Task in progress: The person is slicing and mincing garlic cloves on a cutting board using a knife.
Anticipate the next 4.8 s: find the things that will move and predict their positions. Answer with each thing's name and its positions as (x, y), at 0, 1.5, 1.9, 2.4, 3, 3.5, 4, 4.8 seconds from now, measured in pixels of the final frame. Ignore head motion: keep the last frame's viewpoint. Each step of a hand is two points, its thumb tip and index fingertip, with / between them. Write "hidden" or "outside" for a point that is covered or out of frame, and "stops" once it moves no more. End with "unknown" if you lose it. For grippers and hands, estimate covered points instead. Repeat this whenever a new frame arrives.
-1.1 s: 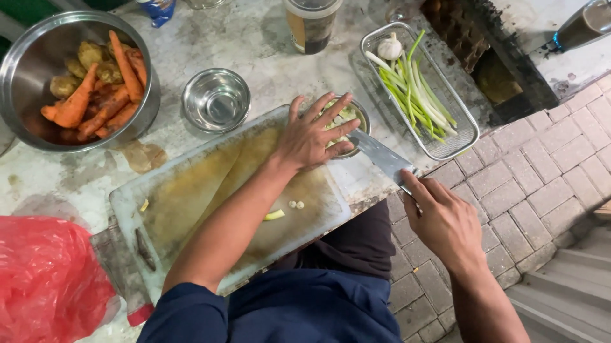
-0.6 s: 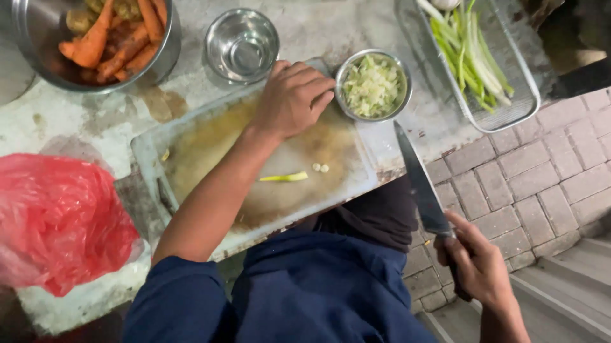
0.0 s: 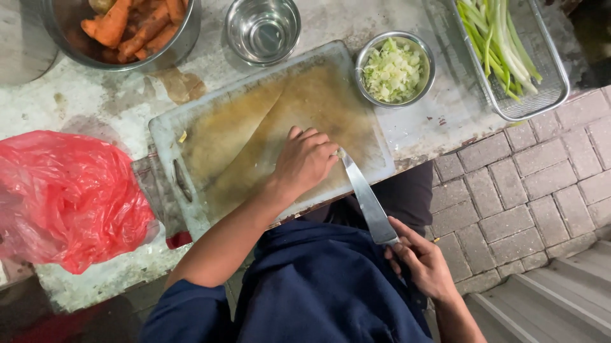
kitchen knife with black handle: (378, 225) (421, 161) (417, 165) (430, 168) (398, 191) (356, 201) (359, 214) (348, 202)
short green onion stalk: (308, 164) (308, 164) (308, 164) (308, 164) (308, 164) (319, 159) stops
left hand: (335, 157)/(330, 155) (415, 69)/(415, 63) (389, 85)/(417, 71) (391, 76)/(412, 61) (318, 120)/(312, 126) (315, 157)/(314, 163) (313, 157)/(317, 160) (313, 156)/(318, 158)
right hand: (396, 245)/(391, 217) (430, 182)/(435, 147) (429, 185)/(430, 150) (439, 195)/(446, 161) (410, 225)/(411, 193) (381, 248)/(373, 213) (385, 258)/(375, 225) (373, 245)/(362, 210)

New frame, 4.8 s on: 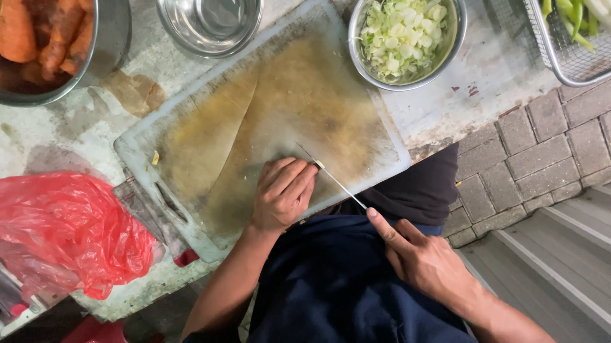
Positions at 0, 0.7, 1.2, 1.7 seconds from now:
kitchen knife with black handle: (357, 201) (366, 186) (388, 178) (396, 181)
short green onion stalk: (316, 165) (302, 173) (293, 178) (293, 178)
left hand: (307, 165)/(313, 169) (338, 215)/(332, 207) unknown
right hand: (389, 246)/(373, 212) (402, 234)/(383, 199) (416, 225)/(410, 186) (419, 225)/(412, 186)

